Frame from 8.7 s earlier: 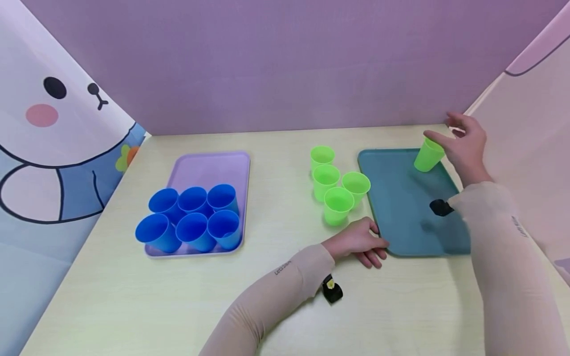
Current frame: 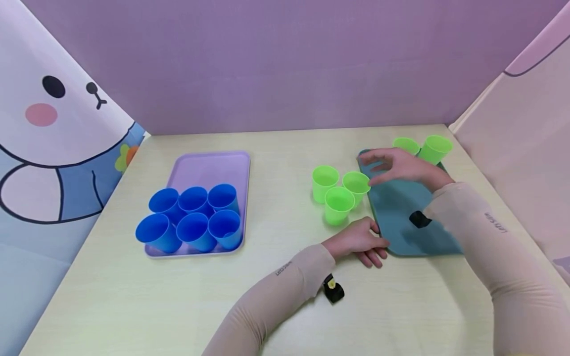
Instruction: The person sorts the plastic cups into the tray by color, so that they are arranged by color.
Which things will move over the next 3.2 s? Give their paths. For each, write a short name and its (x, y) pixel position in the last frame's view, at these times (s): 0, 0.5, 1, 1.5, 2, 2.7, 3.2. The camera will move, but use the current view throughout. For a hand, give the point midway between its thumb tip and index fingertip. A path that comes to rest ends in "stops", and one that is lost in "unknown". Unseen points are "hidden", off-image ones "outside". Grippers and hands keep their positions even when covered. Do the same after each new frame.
green plastic cup: (356, 187) (359, 187) (357, 186) (354, 185) (354, 180) (364, 172) hidden
right hand: (362, 171) (356, 181) (355, 185) (352, 183) (354, 177) (366, 167) unknown

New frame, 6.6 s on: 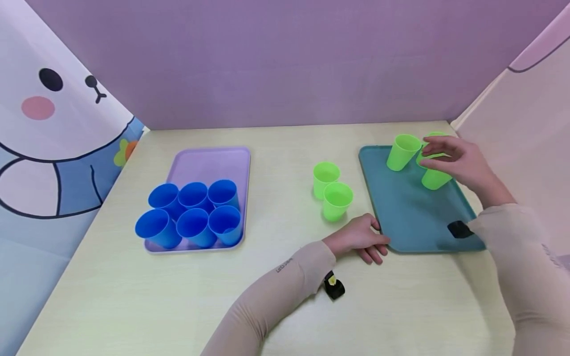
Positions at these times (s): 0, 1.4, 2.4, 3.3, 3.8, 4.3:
green plastic cup: (337, 201) (337, 201) (334, 200) (357, 184) (380, 176) (400, 173)
right hand: (421, 151) (345, 189) (339, 194) (364, 178) (389, 171) (410, 167)

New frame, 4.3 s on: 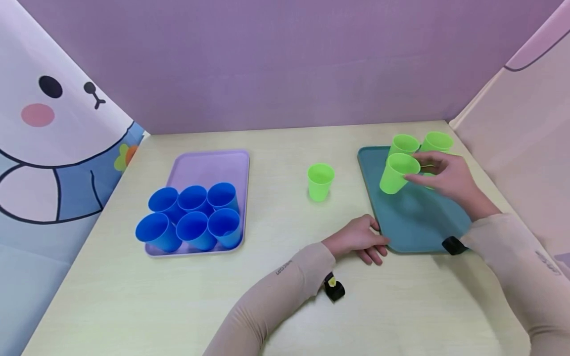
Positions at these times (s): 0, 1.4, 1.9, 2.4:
right hand: (408, 168) (416, 168) (422, 162) (414, 152)

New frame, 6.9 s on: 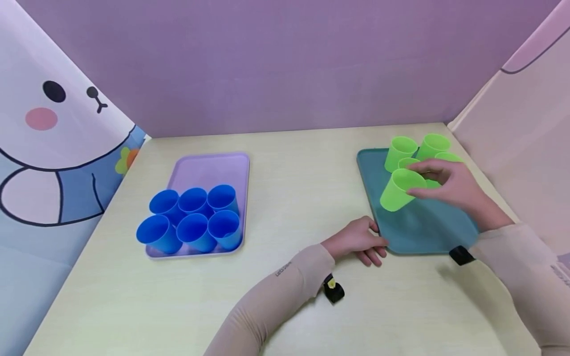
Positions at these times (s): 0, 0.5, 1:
green plastic cup: (401, 189) (430, 202) (449, 204)
right hand: (407, 180) (436, 192) (457, 196)

